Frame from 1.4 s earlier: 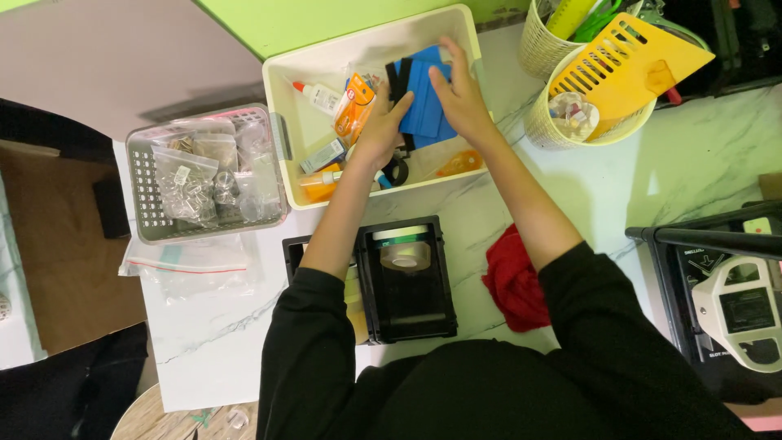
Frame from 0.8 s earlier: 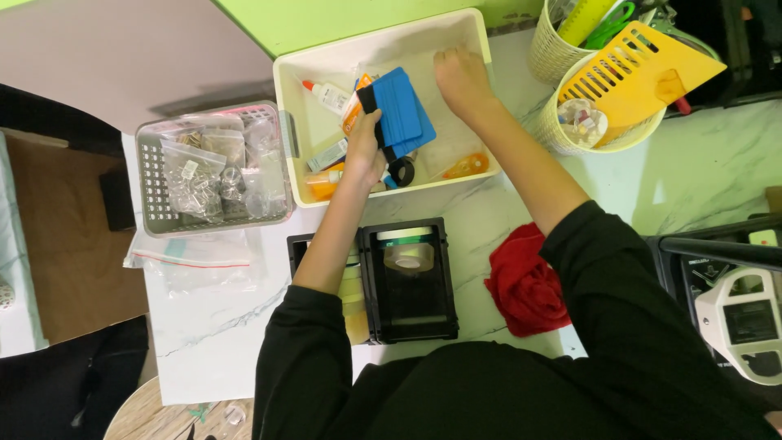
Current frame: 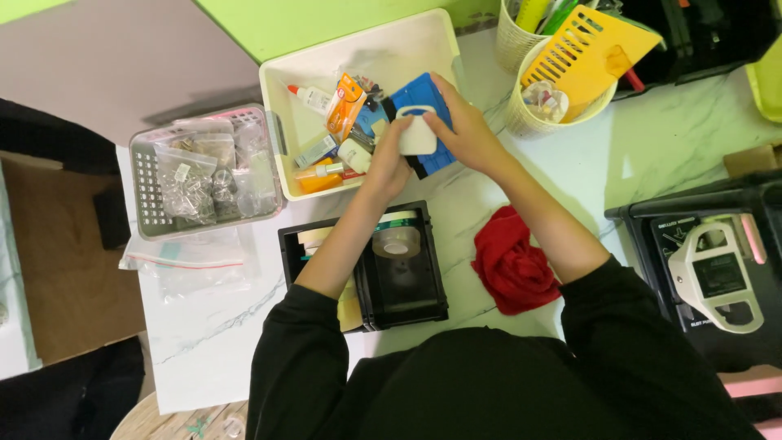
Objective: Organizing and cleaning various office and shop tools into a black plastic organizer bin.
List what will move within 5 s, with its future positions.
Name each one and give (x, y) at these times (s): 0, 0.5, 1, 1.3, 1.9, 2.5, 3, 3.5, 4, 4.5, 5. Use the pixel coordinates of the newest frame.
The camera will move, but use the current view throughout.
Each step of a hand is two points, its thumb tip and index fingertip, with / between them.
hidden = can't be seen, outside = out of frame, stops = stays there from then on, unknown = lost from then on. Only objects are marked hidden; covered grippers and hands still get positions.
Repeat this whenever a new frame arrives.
stack of blue squeegee cards: (425, 120) (488, 170) (760, 293) outside outside outside outside stops
white plastic scraper: (417, 131) (482, 172) (753, 290) outside outside outside outside stops
light blue corner punch: (370, 120) (370, 120) (370, 120) (370, 120) (370, 120) (370, 120) (370, 120) (370, 120) (370, 120) (359, 120) (380, 104)
orange blister pack: (346, 105) (346, 105) (346, 105) (346, 105) (346, 105) (346, 105) (346, 105) (346, 105) (329, 93) (313, 90) (313, 90)
left hand: (407, 120)/(416, 117) (473, 160)/(474, 147) (755, 283)/(774, 234) outside outside outside outside (481, 193)/(485, 175) (343, 135)/(346, 116) (334, 137)/(332, 121) (393, 137)/(363, 83)
right hand: (426, 116)/(435, 73) (489, 183)/(523, 133) (748, 302)/outside outside outside outside outside (497, 184)/(491, 178) (360, 125)/(362, 103) (363, 132)/(355, 104) (386, 86)/(382, 86)

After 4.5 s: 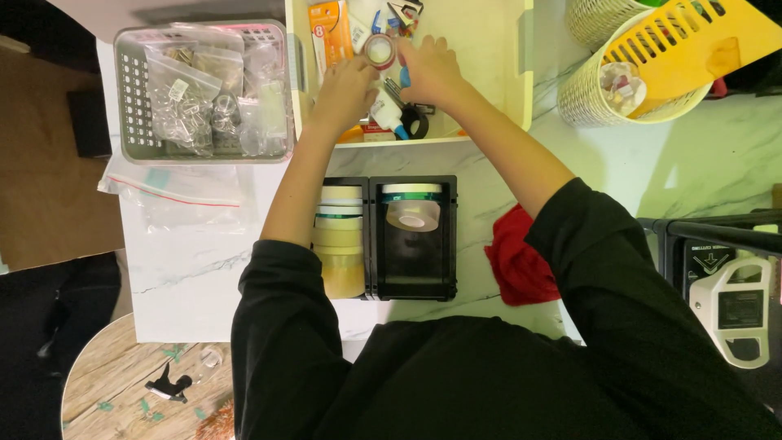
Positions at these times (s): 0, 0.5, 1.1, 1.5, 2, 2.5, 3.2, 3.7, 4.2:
light blue corner punch: (406, 77) (445, 68) (602, 272) (686, 377) (719, 375) (702, 364) (746, 374) stops
left hand: (376, 96)/(375, 75) (459, 116)/(434, 42) (613, 309)/(622, 254) (692, 406)/(715, 364) (733, 406)/(762, 382) (696, 411)/(717, 407) (623, 319)/(633, 301) (543, 294)/(549, 268) (402, 196)/(401, 176)
right hand: (408, 94)/(405, 57) (461, 48)/(451, 46) (652, 295)/(648, 269) (726, 428)/(748, 414) (707, 399)/(776, 413) (705, 398)/(746, 395) (600, 339)/(659, 309) (553, 275)/(545, 245) (459, 185)/(446, 174)

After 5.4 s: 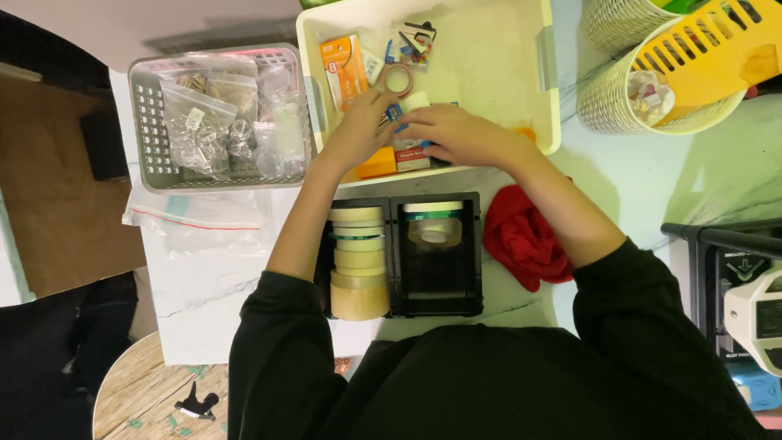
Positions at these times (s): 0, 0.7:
left hand: (397, 128)/(395, 106) (331, 173)/(318, 182)
right hand: (429, 153)/(400, 139) (538, 120)/(572, 76)

